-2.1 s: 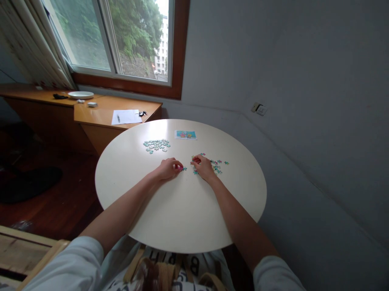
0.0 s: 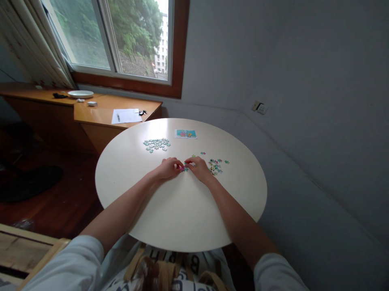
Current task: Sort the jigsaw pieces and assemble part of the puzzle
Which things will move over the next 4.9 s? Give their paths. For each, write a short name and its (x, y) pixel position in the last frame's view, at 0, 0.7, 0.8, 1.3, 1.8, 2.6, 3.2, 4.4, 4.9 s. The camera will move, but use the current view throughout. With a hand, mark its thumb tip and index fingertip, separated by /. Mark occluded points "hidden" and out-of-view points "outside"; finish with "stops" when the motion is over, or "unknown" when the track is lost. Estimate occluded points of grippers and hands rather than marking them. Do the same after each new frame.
right hand: (186, 165)/(183, 163) (186, 165)/(183, 163) (186, 165)/(183, 163) (186, 165)/(183, 163) (186, 165)/(183, 162) (191, 165)/(185, 168) (191, 165)/(184, 168) (196, 160)/(190, 161) (203, 159)/(199, 158)

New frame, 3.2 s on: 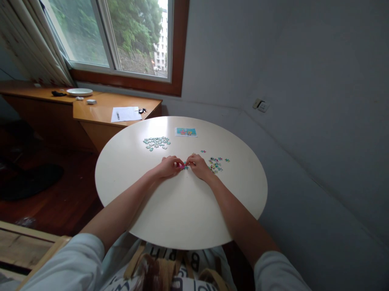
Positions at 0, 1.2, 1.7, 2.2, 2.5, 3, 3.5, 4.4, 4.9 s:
left hand: (182, 167)/(183, 167) (183, 167)/(184, 165) (183, 166)/(184, 164) (175, 158)/(178, 159) (174, 156)/(177, 157) stops
right hand: (191, 163)/(184, 166) (197, 158)/(191, 159) (204, 157)/(200, 156) (201, 160)/(197, 159) (204, 158)/(201, 157) (222, 157)/(219, 156) (215, 161)/(217, 159) stops

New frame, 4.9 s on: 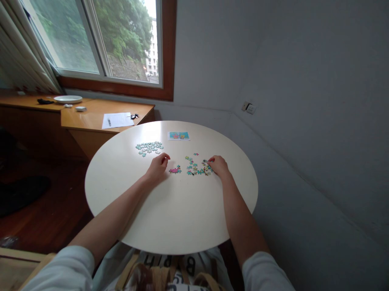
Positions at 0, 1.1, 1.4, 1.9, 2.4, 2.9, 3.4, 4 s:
small pink and teal jigsaw piece: (208, 162) (208, 161) (208, 161) (206, 155) (205, 154) (203, 154) (200, 154) (186, 161)
right hand: (208, 163)/(209, 162) (207, 163)/(209, 162) (207, 163)/(207, 161) (206, 156)/(206, 154) (203, 155)/(204, 151) (203, 155)/(202, 151) (199, 155)/(199, 152) (184, 162)/(185, 159)

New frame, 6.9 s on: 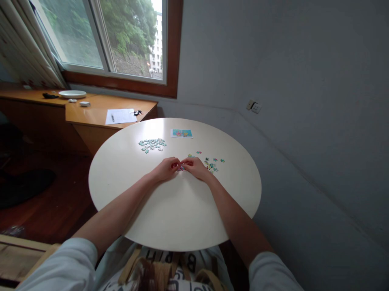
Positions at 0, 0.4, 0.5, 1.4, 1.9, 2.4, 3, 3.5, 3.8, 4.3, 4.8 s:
left hand: (178, 167)/(180, 168) (175, 163)/(177, 164) (174, 161)/(175, 162) (173, 163)/(174, 164) stops

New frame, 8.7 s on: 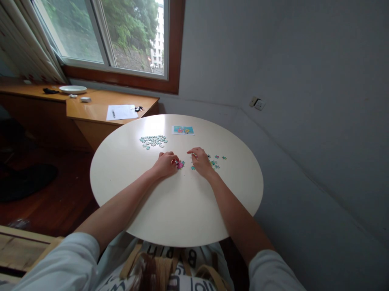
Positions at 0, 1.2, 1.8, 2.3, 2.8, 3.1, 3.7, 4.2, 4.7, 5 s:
small teal jigsaw piece: (193, 168) (193, 168) (192, 166) (192, 166) (192, 164) (192, 161) (185, 159) stops
left hand: (174, 163)/(179, 164) (173, 159)/(176, 160) (182, 164)/(181, 163) (181, 164)/(182, 164) (181, 164)/(180, 161) (182, 165)/(180, 163) (185, 169)/(184, 166) (185, 169)/(184, 166) (181, 165)/(182, 165) (181, 165)/(181, 166)
right hand: (193, 155)/(186, 153) (194, 168)/(194, 165) (194, 168)/(194, 166) (193, 168)/(192, 165) (193, 164)/(191, 164) (192, 161)/(191, 161) (186, 158)/(185, 159) (184, 158)/(183, 159) stops

